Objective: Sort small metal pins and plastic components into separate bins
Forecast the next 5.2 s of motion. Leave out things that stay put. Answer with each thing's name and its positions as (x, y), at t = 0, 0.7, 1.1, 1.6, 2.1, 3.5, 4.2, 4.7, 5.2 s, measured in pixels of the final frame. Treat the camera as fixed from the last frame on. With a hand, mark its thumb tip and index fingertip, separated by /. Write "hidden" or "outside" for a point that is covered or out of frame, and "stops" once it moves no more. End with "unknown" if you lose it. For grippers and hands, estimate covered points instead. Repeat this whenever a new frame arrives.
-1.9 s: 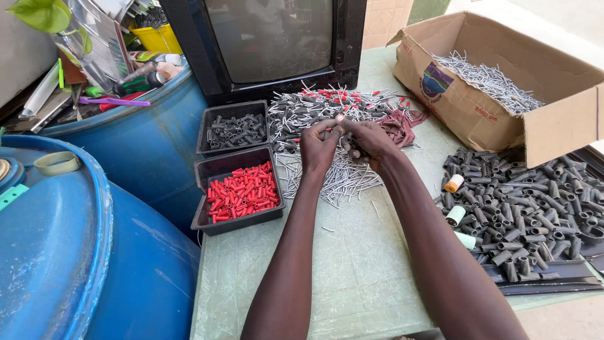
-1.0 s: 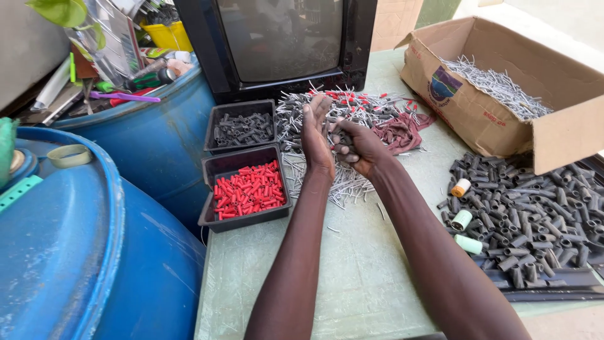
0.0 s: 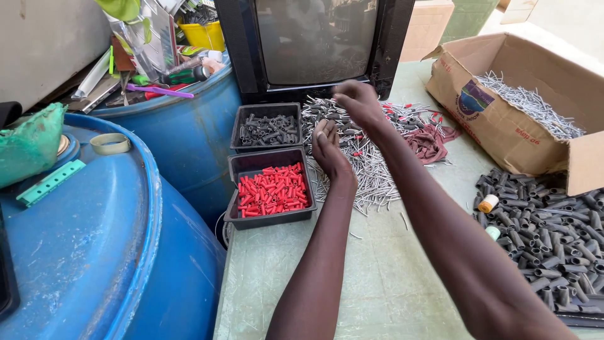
left hand: (321, 134)/(323, 121) (326, 143)/(324, 118) (323, 143)/(322, 118) (342, 132)/(357, 109) (363, 166)/(358, 159) (368, 138)/(373, 132) (354, 146)/(358, 141) (353, 159)/(355, 158) (355, 167)/(355, 165)
right hand: (334, 99)/(332, 92) (370, 142)/(358, 143) (358, 148)/(342, 136) (384, 162)/(360, 144) (389, 148)/(379, 142) (376, 130)/(376, 127) (401, 125)/(400, 126) (370, 169)/(363, 166) (402, 122)/(397, 123)

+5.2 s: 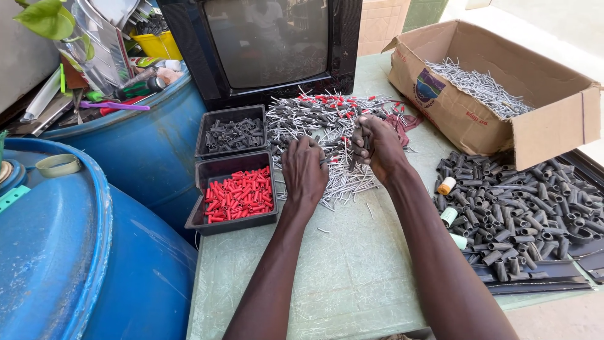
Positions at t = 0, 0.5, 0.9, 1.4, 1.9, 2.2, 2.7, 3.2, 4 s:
second handful of black plastic sleeves: (365, 144) (359, 136) (356, 139) (372, 145) (364, 147) (363, 145) (363, 143) (352, 145) (371, 138)
left hand: (322, 166)/(322, 164) (322, 133)/(322, 125) (329, 142)/(326, 135) (330, 160)/(324, 155) (328, 159)/(327, 156) (319, 142)/(321, 139) (337, 149)/(336, 148) (330, 144)/(331, 141) (317, 154)/(318, 149)
right hand: (359, 118)/(355, 120) (339, 130)/(338, 129) (338, 126)/(333, 129) (371, 119)/(368, 130) (354, 125)/(349, 131) (346, 124)/(343, 129) (360, 115)/(351, 117) (343, 118)/(332, 123) (366, 111)/(360, 124)

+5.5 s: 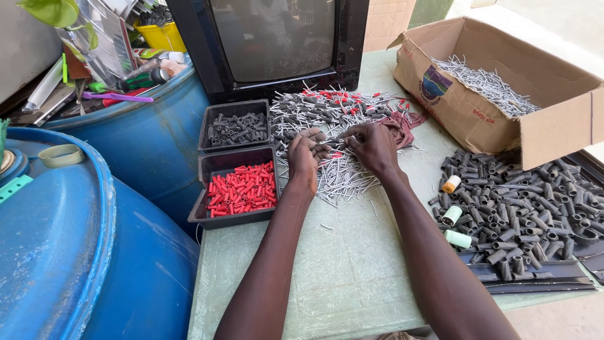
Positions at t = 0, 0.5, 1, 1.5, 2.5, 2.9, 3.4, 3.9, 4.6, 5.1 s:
second handful of black plastic sleeves: hidden hidden (365, 137) (363, 136) (357, 133) (362, 134) hidden hidden (359, 142) (376, 127)
small bunch of black plastic sleeves: (319, 149) (319, 144) (311, 137) (305, 142) (298, 136) (304, 137) (308, 142) stops
left hand: (315, 143)/(318, 132) (326, 141)/(331, 130) (314, 138)/(319, 123) (312, 141)/(315, 142) (313, 129)/(314, 125) (318, 124)/(322, 119) (317, 141)/(325, 136) (315, 141)/(325, 136) (329, 149)/(326, 146) (315, 142)/(319, 141)
right hand: (347, 142)/(343, 138) (348, 147)/(344, 143) (361, 108)/(351, 119) (334, 145)/(325, 141) (341, 138)/(336, 133) (344, 129)/(341, 126) (342, 128)/(335, 122) (341, 146)/(341, 140) (343, 127)/(339, 125) (373, 98)/(360, 101)

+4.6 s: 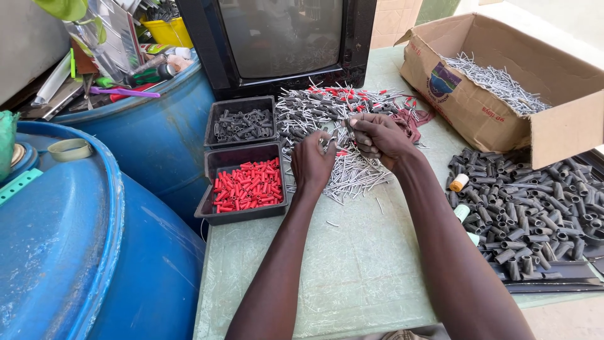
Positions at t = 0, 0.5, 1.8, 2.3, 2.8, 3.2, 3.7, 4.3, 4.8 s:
second handful of black plastic sleeves: (366, 140) (383, 125) (381, 131) (377, 125) (362, 138) (350, 149) (293, 129) (236, 110) (231, 118)
left hand: (335, 147)/(332, 144) (321, 140)/(325, 139) (329, 151)/(323, 148) (322, 120)/(328, 123) (303, 124)/(316, 132) (288, 127)/(307, 124) (331, 119)/(335, 103) (300, 142)/(303, 128) (298, 150)/(304, 135)
right hand: (349, 125)/(346, 123) (381, 96)/(367, 99) (373, 101)/(364, 117) (353, 115)/(353, 118) (345, 136)/(343, 134) (344, 120)/(336, 134) (327, 131)/(320, 135) (223, 94)/(225, 103) (232, 125)/(226, 121)

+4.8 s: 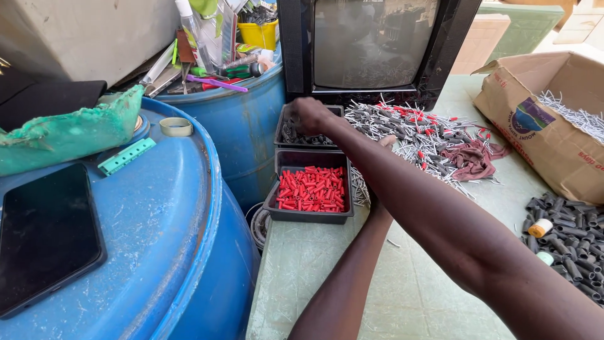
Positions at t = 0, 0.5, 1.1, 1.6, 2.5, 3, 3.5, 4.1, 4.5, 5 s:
left hand: (358, 162)/(366, 149) (376, 160)/(390, 146) (382, 165)/(392, 143) (396, 174)/(393, 161) (401, 174)/(407, 168) (419, 190)/(422, 181) (420, 172)/(425, 168) (412, 157)/(411, 145) (402, 158)/(408, 148) (394, 155)/(403, 150)
right hand: (294, 128)/(289, 123) (316, 126)/(303, 126) (432, 172)/(428, 165) (423, 176)/(406, 158) (433, 183)/(429, 175) (432, 165)/(427, 161) (432, 165)/(430, 160) (433, 168)/(429, 165) (438, 173)/(435, 169) (442, 157)/(442, 158)

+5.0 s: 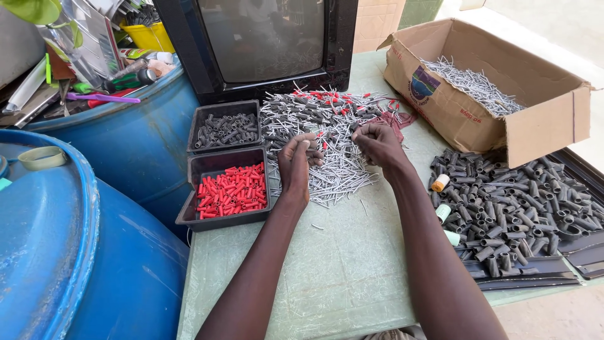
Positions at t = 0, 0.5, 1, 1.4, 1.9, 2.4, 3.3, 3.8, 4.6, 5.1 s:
bunch of silver metal pins: (336, 176) (336, 176) (336, 176) (336, 176) (336, 176) (336, 176) (329, 162) (328, 161) (336, 160) (331, 160)
left hand: (307, 144)/(315, 137) (310, 142)/(318, 137) (282, 129)/(299, 119) (284, 137)/(291, 133) (310, 151)/(318, 132) (291, 154)/(304, 134) (309, 164)/(323, 151) (309, 162)/(321, 148) (305, 153)/(318, 136) (319, 146)/(323, 139)
right hand: (353, 137)/(354, 138) (347, 127)/(348, 132) (305, 156)/(307, 154) (287, 88)/(282, 102) (243, 100)/(239, 104) (334, 194)/(330, 154) (324, 176)/(328, 151) (326, 170)/(328, 152) (341, 130)/(341, 134) (336, 137)/(333, 144)

